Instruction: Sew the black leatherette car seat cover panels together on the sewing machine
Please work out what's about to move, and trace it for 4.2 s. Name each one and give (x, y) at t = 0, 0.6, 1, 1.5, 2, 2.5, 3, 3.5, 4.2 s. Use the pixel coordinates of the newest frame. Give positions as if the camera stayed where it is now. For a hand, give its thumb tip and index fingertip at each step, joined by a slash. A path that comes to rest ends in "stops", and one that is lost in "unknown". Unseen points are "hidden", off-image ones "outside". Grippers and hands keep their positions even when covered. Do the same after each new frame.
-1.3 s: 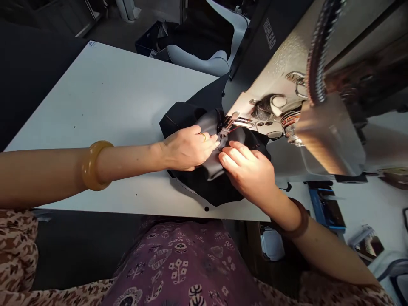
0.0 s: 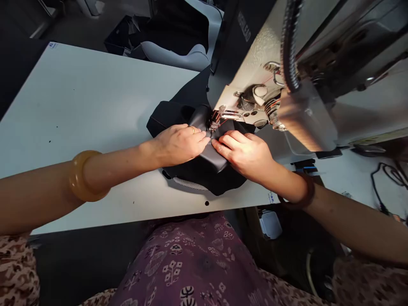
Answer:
black leatherette car seat cover: (194, 132) (194, 145) (188, 143) (174, 140) (173, 120) (170, 119) (168, 119) stops
left hand: (200, 143)/(203, 144) (167, 125)/(171, 117) (164, 131)/(156, 144) (195, 145)/(202, 129) (200, 139)/(194, 143) (200, 145)/(206, 142) (203, 146)/(207, 144) (206, 147)/(209, 139) (203, 150)/(208, 140)
right hand: (223, 149)/(213, 142) (206, 164)/(210, 137) (215, 149)/(208, 138) (223, 151)/(216, 146) (222, 146)/(212, 142) (225, 145)/(213, 140) (227, 146)/(213, 143) (229, 138)/(213, 135) (227, 136)/(215, 134)

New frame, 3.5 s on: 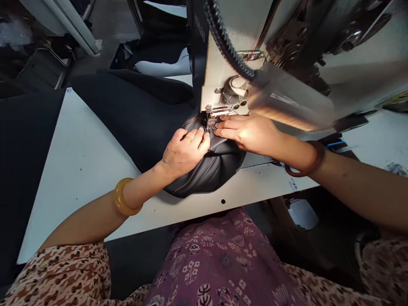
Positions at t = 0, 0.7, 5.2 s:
black leatherette car seat cover: (166, 128) (164, 129) (186, 123)
left hand: (208, 146)/(209, 138) (205, 150)/(209, 139) (195, 174)/(213, 149)
right hand: (229, 133)/(213, 134) (226, 132)/(215, 132) (225, 168)/(237, 170)

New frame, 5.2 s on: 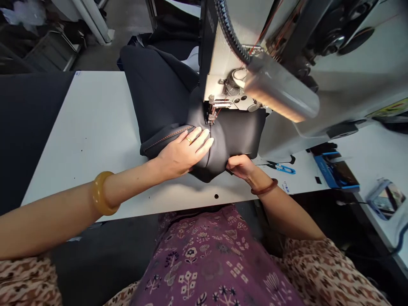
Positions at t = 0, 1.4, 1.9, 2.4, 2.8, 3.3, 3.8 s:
black leatherette car seat cover: (188, 115) (186, 112) (185, 110) (183, 108) stops
left hand: (191, 165)/(211, 142) (196, 150)/(212, 133) (197, 149)/(210, 140) (197, 160)/(211, 138) (192, 162)/(211, 144) (196, 147)/(210, 140) (196, 144)/(209, 139)
right hand: (220, 162)/(231, 165) (228, 127)/(232, 140) (228, 124)/(231, 139) (220, 135)/(220, 138) (213, 152)/(207, 152) (224, 124)/(227, 135) unknown

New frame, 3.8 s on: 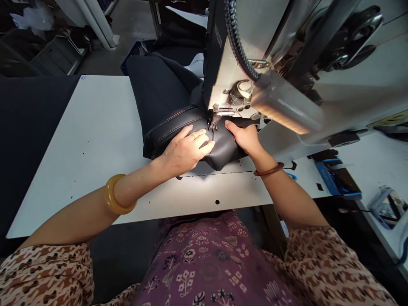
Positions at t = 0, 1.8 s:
black leatherette car seat cover: (188, 112) (184, 160)
left hand: (199, 150)/(212, 145) (133, 99)/(127, 121)

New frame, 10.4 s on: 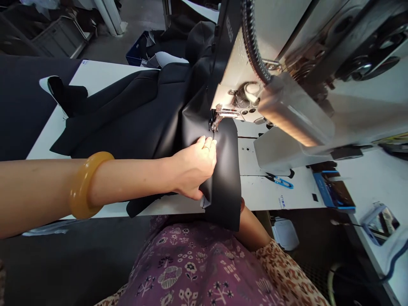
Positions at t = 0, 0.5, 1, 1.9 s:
black leatherette car seat cover: (163, 119) (164, 119) (157, 116) (149, 108)
left hand: (202, 190)/(214, 153) (194, 169)/(210, 157) (199, 156)/(207, 156) (189, 130)/(205, 137)

